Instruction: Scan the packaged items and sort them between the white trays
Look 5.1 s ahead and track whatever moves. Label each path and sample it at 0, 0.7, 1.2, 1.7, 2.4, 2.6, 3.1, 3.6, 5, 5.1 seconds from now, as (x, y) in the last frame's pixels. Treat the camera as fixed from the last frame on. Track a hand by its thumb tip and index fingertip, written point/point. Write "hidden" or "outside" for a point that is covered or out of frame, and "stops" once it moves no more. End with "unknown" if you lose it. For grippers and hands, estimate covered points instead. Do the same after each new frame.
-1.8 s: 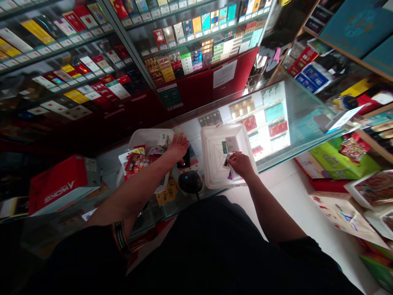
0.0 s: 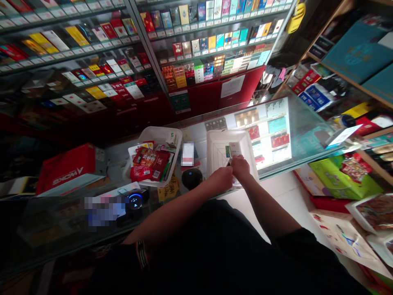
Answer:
long white stick packet: (230, 161) (232, 162) (228, 156) (209, 156) (198, 157) (197, 158) (185, 153) (164, 149) stops
left hand: (232, 179)/(234, 177) (231, 170)/(232, 172) (224, 160)/(221, 164) (195, 159)/(196, 160) (181, 164)/(183, 163) (182, 163)/(183, 162) (166, 155)/(168, 155) (144, 143)/(147, 143) (154, 142)/(156, 141) (164, 146)/(166, 145)
right hand: (233, 163)/(233, 160) (238, 153)/(241, 154) (242, 150)/(241, 152) (224, 154)/(225, 158) (209, 155)/(207, 156) (209, 155)/(207, 155) (196, 153)/(195, 154) (168, 156)/(167, 156) (164, 154)/(166, 151) (177, 153)/(179, 149)

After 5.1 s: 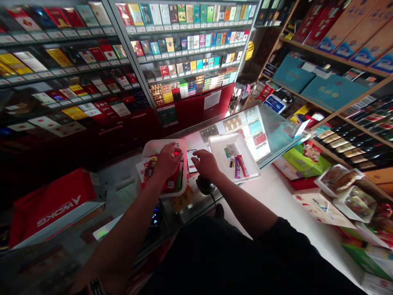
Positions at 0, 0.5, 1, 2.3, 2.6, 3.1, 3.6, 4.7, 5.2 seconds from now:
small black and gold stick packet: hidden hidden (235, 161) hidden (235, 167) (225, 159) (203, 161) (199, 169) (196, 170)
left hand: (181, 153)/(182, 153) (231, 160)/(232, 158) (238, 166)/(236, 168) unknown
right hand: (193, 158)/(193, 155) (232, 156)/(230, 155) (235, 161)/(233, 160) (233, 170)/(231, 170) (236, 165)/(233, 164) (229, 157)/(230, 157) (211, 159)/(210, 160) (207, 165)/(205, 167) (204, 164)/(202, 166)

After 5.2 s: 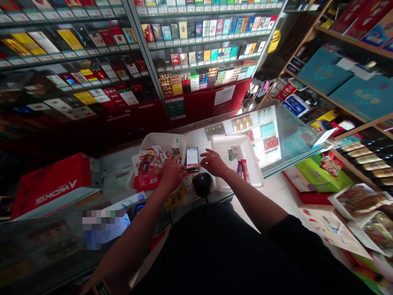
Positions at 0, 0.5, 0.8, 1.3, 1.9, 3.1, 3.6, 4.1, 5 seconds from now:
small black and gold stick packet: (193, 170) (190, 166) (181, 158) (174, 152) hidden hidden hidden hidden hidden
green gum pack: (231, 154) (231, 154) (231, 154) (231, 154) (231, 154) (232, 155) (232, 155) (232, 149) (205, 152)
left hand: (184, 168)/(186, 171) (179, 166)/(181, 168) (171, 157)/(173, 158) (165, 148)/(166, 149) (175, 150)/(175, 148) (226, 155)/(230, 153) (229, 152)/(230, 153) (227, 145)/(227, 145) (197, 157)/(198, 153)
right hand: (202, 164)/(200, 166) (197, 162)/(196, 164) (191, 156)/(188, 159) (182, 152)/(182, 154) (189, 152)/(189, 153) unknown

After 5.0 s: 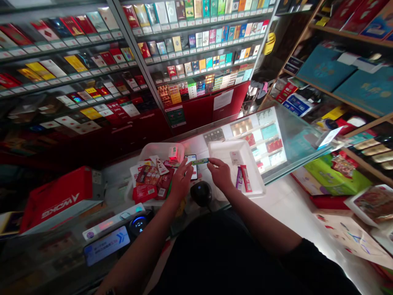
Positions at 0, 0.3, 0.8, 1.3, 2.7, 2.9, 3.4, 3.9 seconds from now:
green gum pack: (200, 161) (195, 166) (196, 170) (195, 172) (169, 187) (168, 188) (170, 187) (173, 185)
left hand: (192, 167)/(194, 162) (188, 178)/(189, 168) (192, 182)/(191, 173) (192, 184)/(190, 173) (167, 201)/(165, 194) (169, 196)/(165, 188) (193, 181)/(188, 171) (229, 167)/(223, 154)
right hand: (208, 163)/(206, 159) (204, 169)/(202, 163) (205, 170)/(203, 167) (203, 171)/(202, 168) (174, 187)/(168, 178) (175, 184)/(172, 176) (196, 171)/(195, 163) (225, 160)/(229, 153)

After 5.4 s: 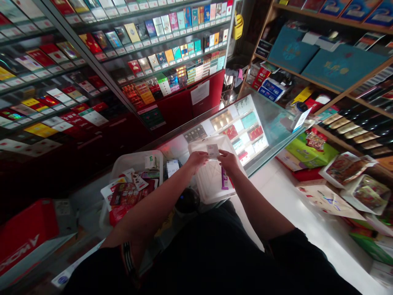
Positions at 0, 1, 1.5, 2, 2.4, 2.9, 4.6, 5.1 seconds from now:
white square sachet: (212, 152) (181, 162) (171, 172) (171, 173) (155, 172) (135, 173) (139, 173) (139, 173)
left hand: (212, 157)/(212, 157) (172, 173)/(177, 166) (160, 185)/(167, 177) (163, 187)/(168, 178) (150, 188)/(154, 177) (124, 187)/(130, 177) (213, 179)/(210, 168) (225, 184)/(223, 183)
right hand: (218, 157)/(217, 151) (190, 165)/(185, 162) (181, 173)/(177, 170) (181, 175)/(177, 172) (167, 173)/(164, 169) (143, 175)/(143, 170) (213, 161)/(214, 157) unknown

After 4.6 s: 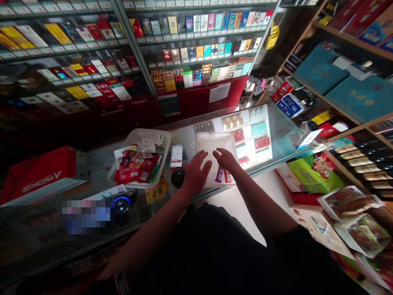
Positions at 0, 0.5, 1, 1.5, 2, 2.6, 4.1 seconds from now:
purple stick packet: (220, 174) (222, 170) (218, 165) (219, 160) (209, 155) (188, 157) (156, 166)
left hand: (209, 161)/(209, 154) (219, 175)/(217, 175) (217, 173)/(215, 170) (213, 163)/(213, 161) (195, 157)/(196, 159) (172, 162)/(174, 161) (143, 182)/(146, 181)

